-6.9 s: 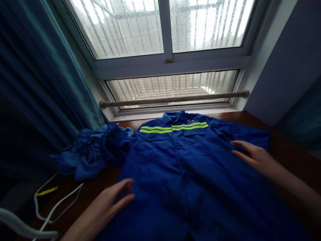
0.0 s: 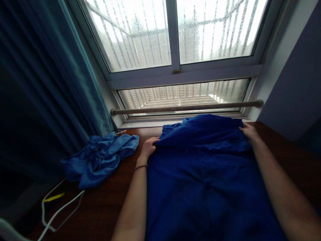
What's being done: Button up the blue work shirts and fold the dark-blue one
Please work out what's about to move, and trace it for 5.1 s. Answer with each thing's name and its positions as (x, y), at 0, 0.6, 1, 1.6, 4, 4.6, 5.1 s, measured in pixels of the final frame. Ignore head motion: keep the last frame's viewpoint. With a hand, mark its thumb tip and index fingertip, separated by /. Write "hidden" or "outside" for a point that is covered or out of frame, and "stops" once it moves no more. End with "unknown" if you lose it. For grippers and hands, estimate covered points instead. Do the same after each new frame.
dark-blue work shirt: (203, 173) (202, 170) (203, 168) (202, 170) (205, 176) (204, 177) (222, 183)
left hand: (154, 146)/(161, 140) (166, 132)/(167, 129) (160, 126)/(160, 126) (177, 136)/(173, 132) (125, 200)/(133, 201) (155, 203)/(167, 195) (162, 163)/(173, 161)
right hand: (239, 127)/(240, 123) (240, 134)/(241, 136) (237, 129)/(237, 130) (222, 136)/(225, 131) (311, 217)/(308, 210) (264, 222)/(242, 190) outside/(219, 220)

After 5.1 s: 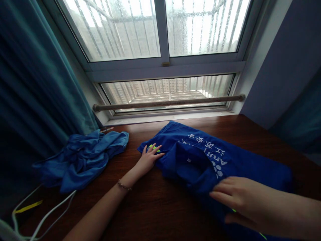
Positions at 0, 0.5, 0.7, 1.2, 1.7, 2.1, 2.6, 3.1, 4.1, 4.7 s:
dark-blue work shirt: (211, 169) (209, 168) (209, 170) (216, 175) (216, 175) (215, 175) (215, 177) (215, 180) (214, 181) (218, 176)
left hand: (154, 158)/(165, 154) (154, 159)/(163, 155) (153, 158)/(162, 155) (179, 144)/(180, 144) (180, 149)/(183, 147) (173, 146)/(175, 140) (177, 146)/(177, 144) (187, 154)/(188, 146) (178, 152)/(179, 150) (182, 157)/(180, 144)
right hand: (225, 221)/(209, 199) (187, 185)/(181, 164) (194, 158)/(194, 155) (207, 164)/(213, 165) (220, 171)/(211, 167) (207, 163)/(207, 167) (206, 165)/(211, 171) (194, 172)/(188, 156) (207, 158)/(201, 153) (195, 176)/(186, 165)

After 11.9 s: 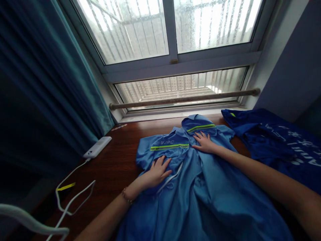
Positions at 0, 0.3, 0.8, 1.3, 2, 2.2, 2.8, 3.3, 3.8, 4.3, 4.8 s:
light-blue work shirt: (193, 181) (190, 176) (190, 175) (190, 175) (190, 168) (190, 169) stops
left hand: (171, 171)/(171, 158) (172, 158)/(169, 148) (151, 173)/(143, 172) (175, 207)/(181, 202) (184, 138)/(183, 138) (184, 137)/(183, 137) (185, 134)/(182, 135) stops
right hand: (193, 146)/(193, 136) (198, 154)/(199, 146) (203, 163)/(206, 164) (182, 138)/(185, 136) (189, 129)/(192, 134) (186, 133)/(185, 134) (185, 132)/(183, 133) (184, 132)/(183, 132) (184, 133)/(183, 133) stops

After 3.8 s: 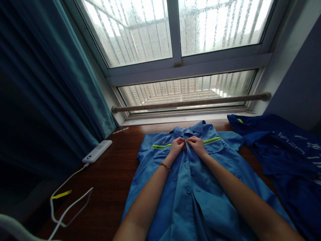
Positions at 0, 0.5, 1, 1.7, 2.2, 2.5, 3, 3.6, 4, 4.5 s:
left hand: (186, 143)/(185, 142) (186, 144)/(185, 142) (186, 141)/(185, 143) (184, 141)/(179, 139) (187, 144)/(182, 141) (185, 141)/(183, 139) (181, 138)/(182, 136) (182, 157)/(183, 155) (182, 158)/(182, 157) (183, 155)/(183, 156)
right hand: (187, 140)/(186, 141) (185, 142)/(186, 141) (186, 142)/(187, 142) (184, 143)/(186, 139) (187, 138)/(190, 141) (187, 139)/(189, 141) (186, 156)/(188, 154) (184, 160)/(190, 159) (189, 165)/(191, 163) (187, 153)/(184, 154)

